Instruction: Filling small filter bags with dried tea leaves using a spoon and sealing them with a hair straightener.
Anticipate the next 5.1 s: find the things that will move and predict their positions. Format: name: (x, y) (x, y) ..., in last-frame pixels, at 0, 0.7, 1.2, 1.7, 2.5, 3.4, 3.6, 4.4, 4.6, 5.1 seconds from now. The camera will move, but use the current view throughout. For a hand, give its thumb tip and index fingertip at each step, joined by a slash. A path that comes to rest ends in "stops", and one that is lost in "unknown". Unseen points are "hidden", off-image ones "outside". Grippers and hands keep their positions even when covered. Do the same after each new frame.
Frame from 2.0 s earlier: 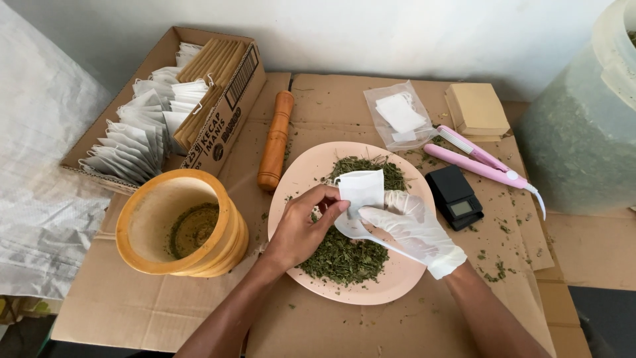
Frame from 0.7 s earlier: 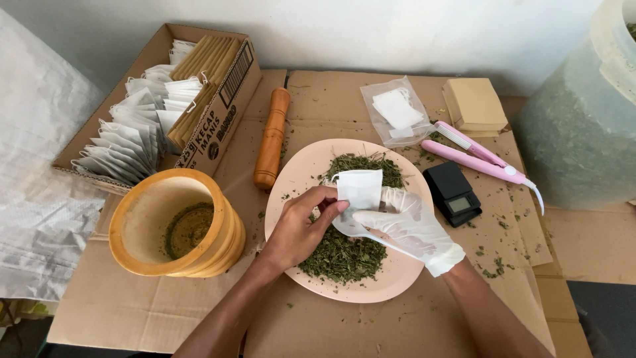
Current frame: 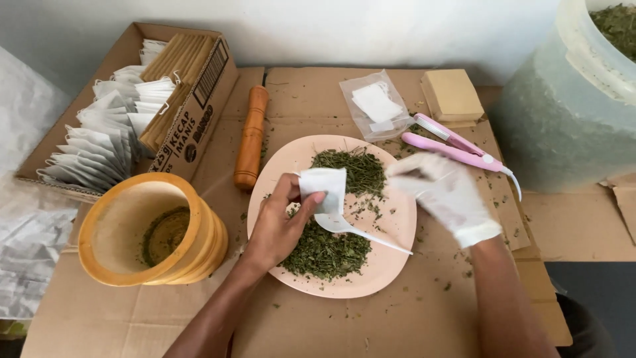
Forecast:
filled white filter bag: (323, 191) (328, 196) (330, 198) (335, 199) (351, 219) (351, 227) (352, 228) (410, 179) (436, 164) (428, 163)
left hand: (319, 199)/(314, 188) (324, 201)/(316, 181) (323, 204)/(317, 200) (326, 200)/(328, 198) (338, 222)/(343, 223) (330, 205)/(333, 210) (329, 205)/(333, 209) (329, 209)/(337, 203) (332, 209)/(337, 206) (322, 203)/(327, 202)
right hand: (382, 188)/(383, 172) (454, 190)/(448, 172) (452, 183)/(447, 170) (342, 222)/(327, 205) (331, 217)/(338, 197) (353, 194)/(342, 180) (349, 200)/(345, 189) (416, 154)/(418, 146) (447, 140)/(442, 143) (442, 144)/(466, 120)

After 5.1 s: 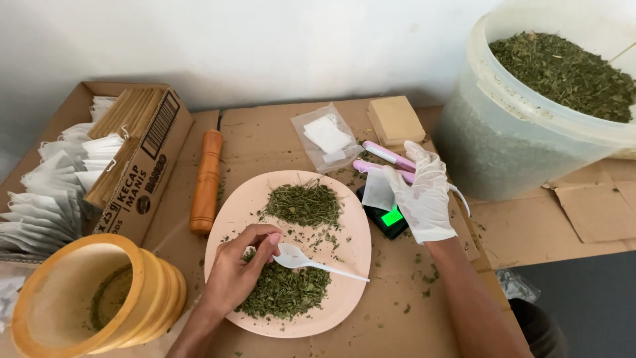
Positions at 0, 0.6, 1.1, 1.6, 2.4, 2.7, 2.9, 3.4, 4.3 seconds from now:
filled white filter bag: (380, 188) (381, 189) (379, 191) (316, 207) (176, 179) (93, 148) (81, 144) (101, 165) hidden
left hand: (276, 241)/(283, 238) (276, 245)/(280, 235) (282, 245)/(284, 238) (280, 239)/(275, 223) (146, 188)/(149, 183) (60, 160)/(59, 158) (55, 153)/(49, 153) (98, 192)/(71, 163) (97, 197)/(75, 169)
right hand: (388, 170)/(408, 145) (399, 168)/(417, 157) (385, 175)/(393, 155) (317, 193)/(331, 157) (176, 194)/(185, 161) (93, 154)/(89, 132) (82, 147)/(78, 128) (107, 161)/(111, 159) (104, 176)/(121, 162)

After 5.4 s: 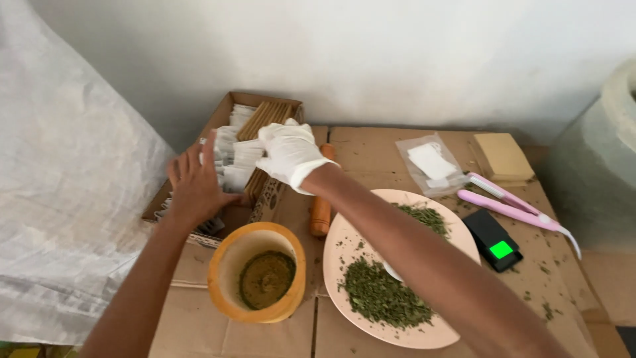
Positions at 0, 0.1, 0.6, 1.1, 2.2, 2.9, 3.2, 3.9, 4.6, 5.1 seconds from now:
white filter bag: hidden hidden hidden hidden hidden hidden hidden hidden (454, 165) (453, 213)
clear plastic pouch of empty filter bags: (430, 163) (430, 163) (430, 163) (406, 148) (401, 161) (406, 162) (406, 162) (405, 161) (405, 162) (422, 169)
left hand: (245, 198)/(212, 132) (252, 191)/(220, 123) (382, 171)/(388, 155) (407, 174)/(401, 171) (411, 165)/(406, 168) (396, 179)/(401, 168) (397, 179)/(402, 167) (401, 181)/(401, 170) (404, 182)/(402, 163) (445, 211)/(419, 189)
right hand: (260, 160)/(267, 151) (298, 173)/(303, 160) (431, 201)/(432, 195) (416, 185)/(415, 175) (404, 174)/(402, 169) (415, 179)/(410, 174) (418, 179)/(412, 173) (420, 174)/(414, 168) (476, 157)/(470, 153) (470, 206)/(466, 209)

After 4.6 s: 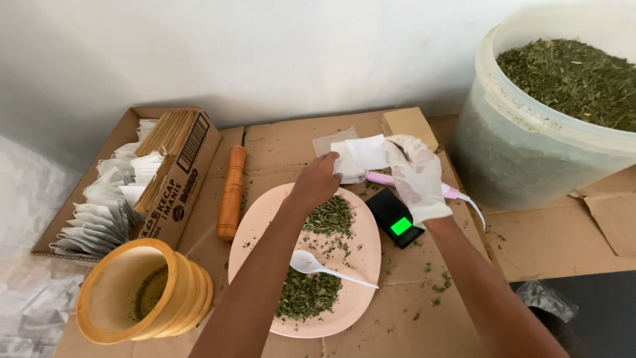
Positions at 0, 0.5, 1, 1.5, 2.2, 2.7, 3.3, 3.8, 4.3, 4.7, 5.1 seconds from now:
white filter bag: (368, 153) (362, 199) (346, 215) (336, 224) (324, 224) (328, 228) (328, 221) (305, 217) (328, 222) (328, 229) (332, 229)
left hand: (337, 173)/(336, 156) (340, 199)/(330, 180) (331, 222)/(323, 217) (315, 225)/(318, 213) (323, 233)/(314, 208) (333, 234)/(325, 212) (331, 236)/(328, 217) (326, 235)/(325, 217) (324, 230)/(328, 210) (330, 232)/(328, 225) (334, 235)/(338, 225)
right hand: (385, 143)/(382, 140) (378, 191)/(374, 194) (373, 201)/(369, 203) (361, 211)/(358, 209) (339, 236)/(339, 223) (331, 244)/(335, 230) (342, 232)/(343, 227) (337, 243)/(329, 218) (345, 234)/(343, 220) (342, 234)/(344, 218) (336, 245)/(336, 219)

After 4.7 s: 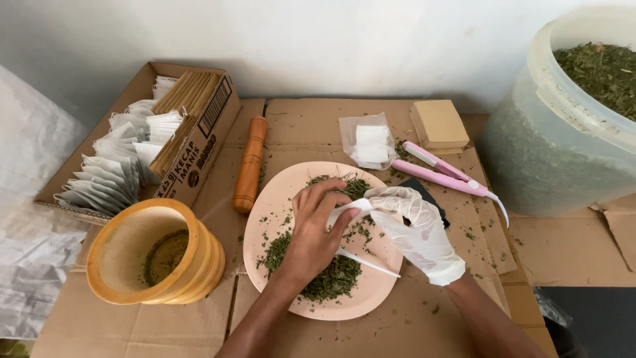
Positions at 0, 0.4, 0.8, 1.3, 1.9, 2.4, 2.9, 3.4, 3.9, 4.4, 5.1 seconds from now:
white filter bag: (352, 210) (358, 210) (365, 212) (365, 217) (366, 224) (370, 227) (363, 217) (347, 198) (319, 190) (309, 196) (312, 200)
white plastic spoon: (354, 258) (354, 258) (354, 258) (354, 258) (354, 258) (354, 258) (354, 258) (354, 258) (342, 250) (344, 229) (349, 217)
left hand: (356, 212)/(353, 206) (358, 217)/(364, 206) (360, 220)/(369, 208) (362, 220)/(375, 203) (358, 218)/(370, 213) (365, 222)/(375, 214) (356, 210)/(367, 207) (335, 199)/(342, 194) (311, 190)/(313, 185) (298, 199)/(301, 192) (301, 200)/(306, 195)
right hand: (364, 217)/(369, 201) (360, 227)/(363, 200) (351, 249)/(358, 194) (347, 247)/(352, 199) (344, 241)/(348, 201) (344, 236)/(347, 202) (351, 242)/(350, 200) (368, 222)/(375, 188) (365, 264)/(373, 253) (370, 245)/(371, 240) (373, 215)/(372, 208)

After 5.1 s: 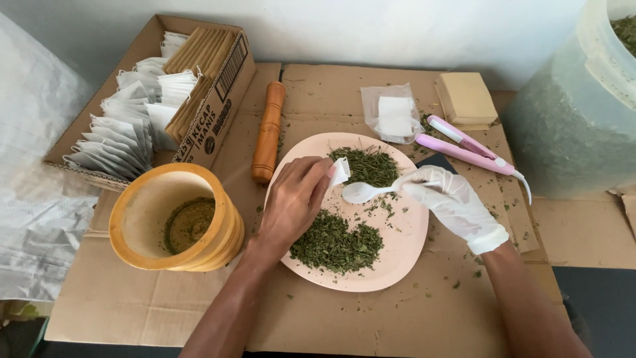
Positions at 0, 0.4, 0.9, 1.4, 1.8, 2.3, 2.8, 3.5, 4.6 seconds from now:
white filter bag: (340, 172) (342, 176) (346, 179) (348, 180) (347, 180) (351, 183) (354, 190) (361, 194) (354, 187)
white plastic spoon: (381, 190) (398, 188) (397, 209) (376, 218) (388, 203) (407, 182) (405, 180) (399, 183) (386, 193)
left hand: (328, 172)/(333, 166) (331, 176)/(339, 171) (335, 179)/(344, 174) (337, 181)/(344, 179) (336, 180)/(342, 177) (338, 185)/(346, 180) (346, 192)/(354, 186) (360, 202)/(364, 186) (361, 203)/(361, 169)
right hand: (399, 190)/(397, 183) (434, 160)/(414, 171) (414, 169)/(404, 186) (398, 190)/(388, 195) (420, 169)/(404, 183) (455, 155)/(431, 164) (455, 158)/(429, 165) (438, 168)/(415, 173) (415, 206)/(398, 197)

